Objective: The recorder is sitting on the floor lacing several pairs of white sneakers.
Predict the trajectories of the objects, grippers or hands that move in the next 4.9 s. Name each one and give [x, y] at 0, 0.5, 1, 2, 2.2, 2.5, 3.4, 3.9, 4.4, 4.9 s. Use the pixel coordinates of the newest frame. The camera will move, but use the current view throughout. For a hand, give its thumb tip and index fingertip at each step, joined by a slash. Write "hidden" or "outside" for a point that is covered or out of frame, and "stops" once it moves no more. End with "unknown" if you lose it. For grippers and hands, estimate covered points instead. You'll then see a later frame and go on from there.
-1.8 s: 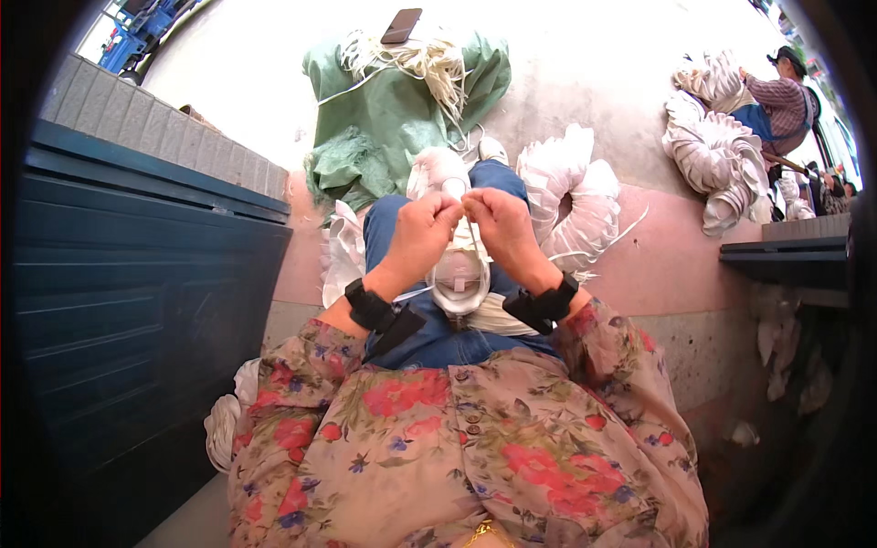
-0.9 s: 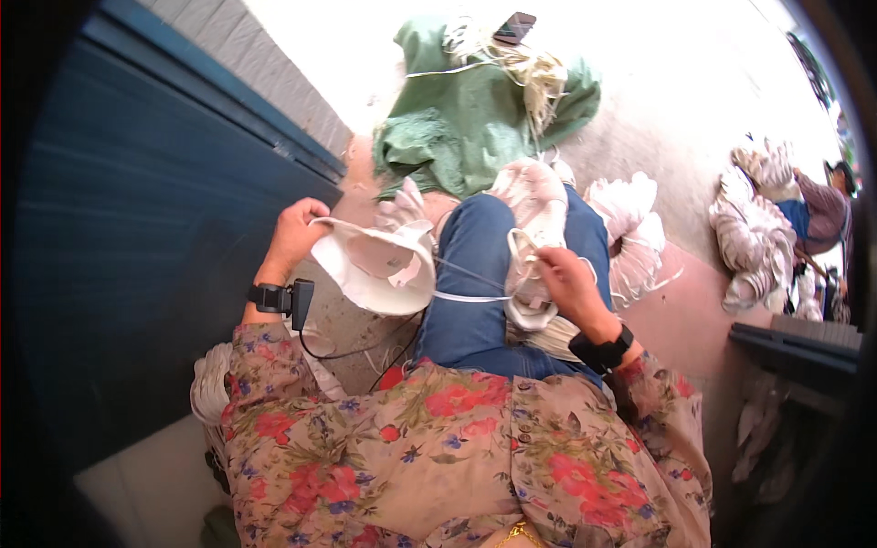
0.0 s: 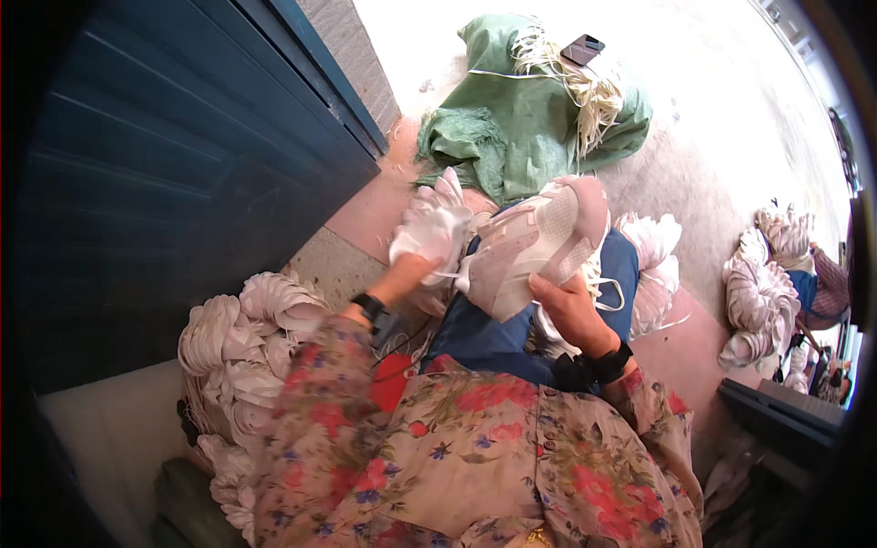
nested stack of white sneaker uppers: [537, 247] [572, 260] [566, 258] [545, 214] [544, 213] [546, 205] [470, 113] [474, 131] [563, 236] [570, 252]
single white sneaker upper: [430, 240] [423, 216] stops
left hand: [439, 263]/[431, 266] [546, 300]/[548, 283] [538, 312]/[551, 295] [531, 258]/[536, 218] [532, 243]/[535, 216] [529, 214]/[528, 195] [448, 146]/[439, 121] [470, 173]/[458, 149] [556, 297]/[566, 265] [547, 293]/[551, 276]
right hand: [532, 285]/[521, 262] [610, 279]/[594, 265] [614, 286]/[609, 285] [569, 253]/[565, 247] [577, 254]/[571, 250] [588, 236]/[587, 242] [531, 93]/[531, 93] [525, 95]/[503, 103] [585, 262]/[574, 251] [577, 289]/[587, 283]

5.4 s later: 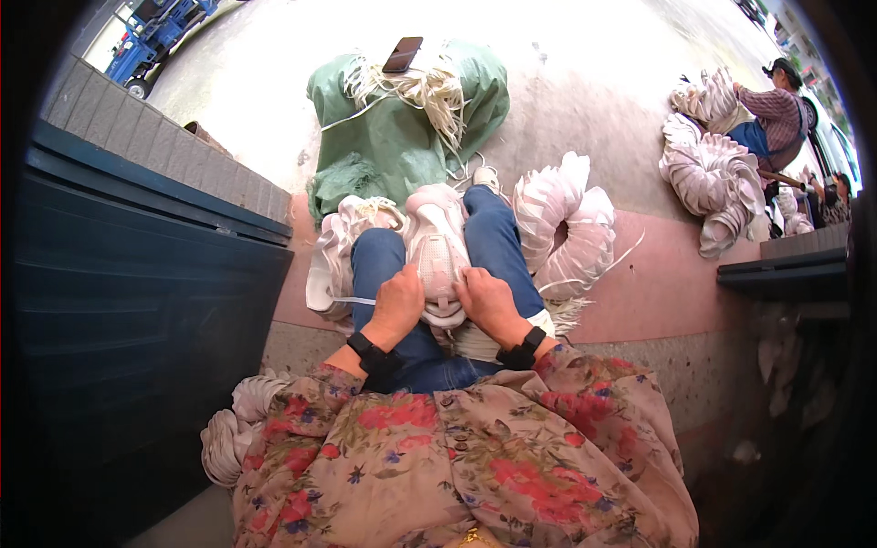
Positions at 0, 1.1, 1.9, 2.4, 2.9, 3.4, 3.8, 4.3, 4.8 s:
white flat shoelace: hidden [513, 320] [495, 265] [450, 244] [445, 240] [443, 242] stops
left hand: [418, 280]/[413, 270] [509, 326]/[506, 321] [443, 261]/[441, 261] [437, 244]/[430, 240] [437, 244]/[432, 240] [437, 244]/[430, 241] [434, 244]/[428, 241] stops
right hand: [458, 286]/[464, 274] [523, 319]/[522, 310] [432, 253]/[430, 243] [457, 236]/[456, 241] [453, 241]/[455, 241] [451, 241]/[450, 243] [449, 236]/[450, 240] [443, 240]/[442, 247] [450, 240]/[446, 238]

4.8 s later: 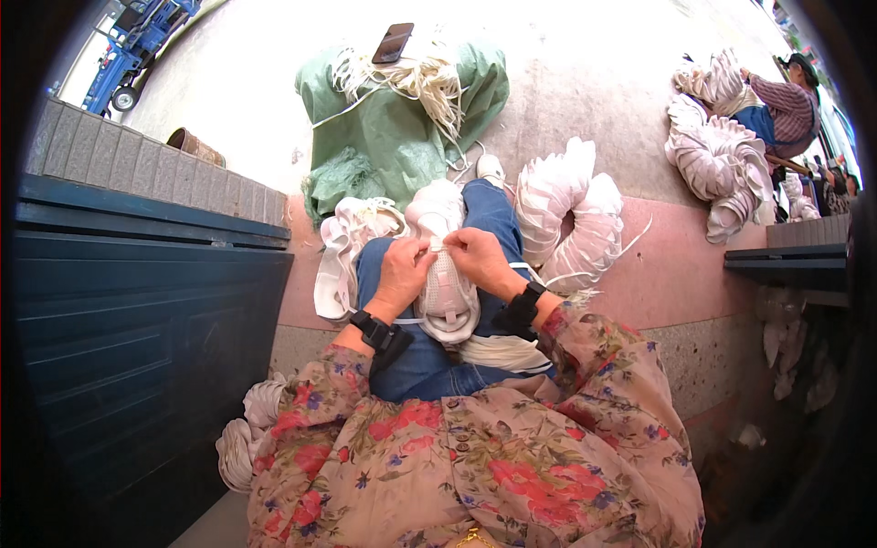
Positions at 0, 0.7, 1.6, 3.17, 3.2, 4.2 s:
left hand: [431, 254]/[426, 244] [433, 255]/[429, 245] [440, 251]/[431, 247] [132, 326]/[137, 322] [124, 348]/[127, 341] [412, 248]/[411, 250]
right hand: [452, 246]/[448, 243] [454, 250]/[449, 247] [458, 248]/[455, 246] [690, 244]/[687, 237] [712, 243]/[711, 235] [466, 248]/[468, 250]

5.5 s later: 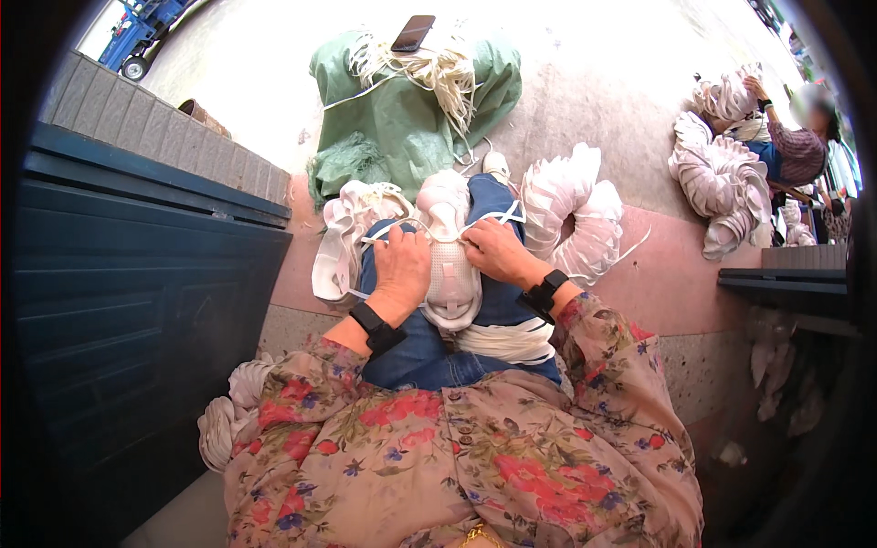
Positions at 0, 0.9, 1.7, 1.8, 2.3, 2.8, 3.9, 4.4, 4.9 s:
white flat shoelace: [447, 240] [439, 241] [463, 234] [464, 234] [464, 231] [447, 236] [459, 236] [448, 240] [444, 242]
left hand: [423, 251]/[418, 247] [425, 248]/[428, 241] [451, 249]/[450, 248] [453, 249]/[452, 246] [454, 248]/[452, 245] [420, 268]/[413, 274] [473, 285]/[482, 276] [447, 253]/[446, 252] [428, 248]/[431, 242]
right hand: [470, 251]/[468, 245] [456, 259]/[459, 251] [468, 237]/[472, 231] [469, 236]/[474, 232] [472, 234]/[472, 231] [440, 308]/[440, 301] [496, 239]/[494, 256] [456, 251]/[441, 244] [466, 237]/[451, 235]

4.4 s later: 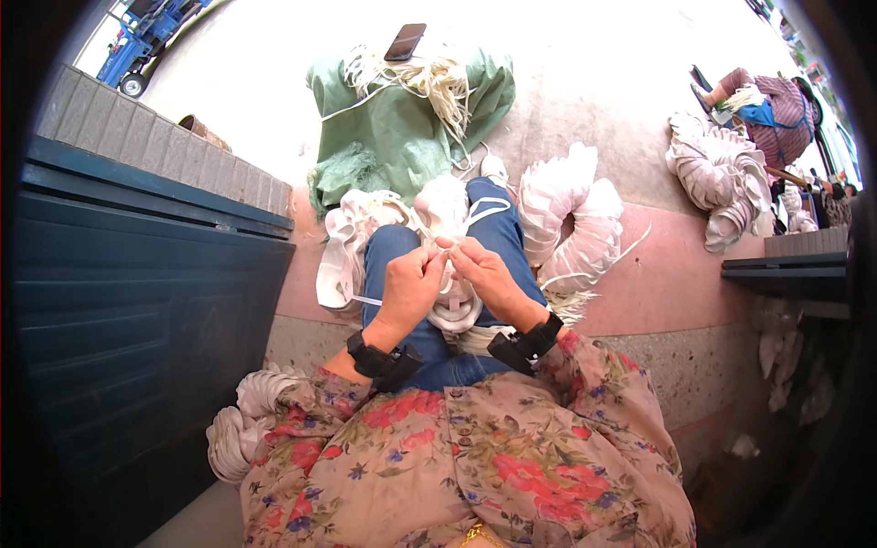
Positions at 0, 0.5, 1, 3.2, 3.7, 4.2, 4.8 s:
white flat shoelace: [445, 242] [442, 245] [492, 209] [505, 146] [482, 181] [448, 234] [448, 239]
left hand: [444, 254]/[444, 254] [426, 251]/[429, 245] [434, 229]/[435, 228] [469, 226]/[457, 224] [423, 250]/[425, 246] [224, 169]/[228, 171] [379, 248]/[389, 244]
right hand: [453, 253]/[439, 247] [462, 238]/[447, 237] [734, 31]/outside unknown

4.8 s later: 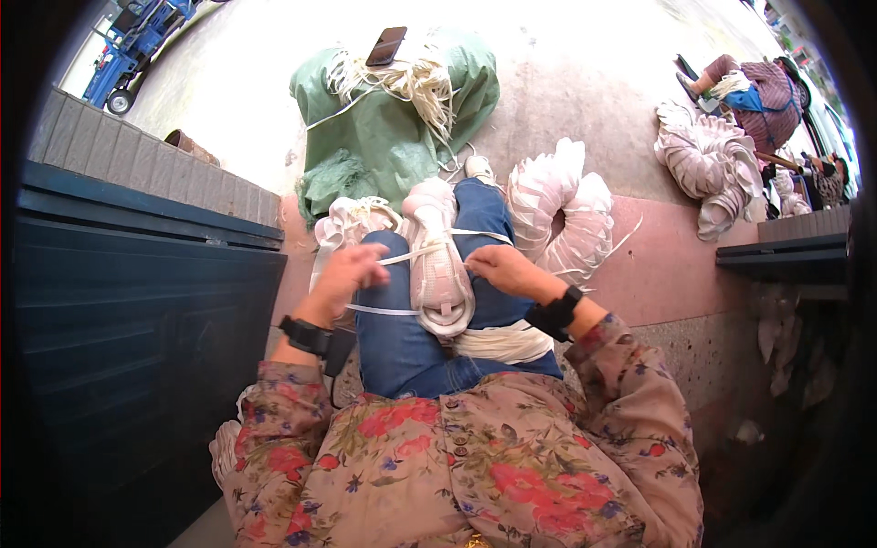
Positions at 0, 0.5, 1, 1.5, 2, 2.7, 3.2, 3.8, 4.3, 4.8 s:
white flat shoelace: [436, 242] [434, 243] [430, 245] [432, 243] [434, 247] [445, 240] [481, 241] [447, 246] [455, 263] [435, 252]
left hand: [367, 255]/[377, 251] [408, 265]/[412, 265] [408, 256]/[405, 258] [422, 264]/[409, 258] [418, 268]/[413, 262] [439, 240]/[431, 237] [462, 238]/[458, 237] [422, 242]/[426, 231] [443, 239]/[440, 238] [416, 242]/[411, 238]
right hand: [472, 264]/[472, 265] [465, 253]/[469, 257] [458, 258]/[460, 258] [460, 258]/[462, 256] [467, 261]/[468, 257] [457, 264]/[453, 257] [741, 149]/[734, 139] [467, 243]/[471, 232] [458, 289]/[469, 291] [436, 269]/[430, 259]

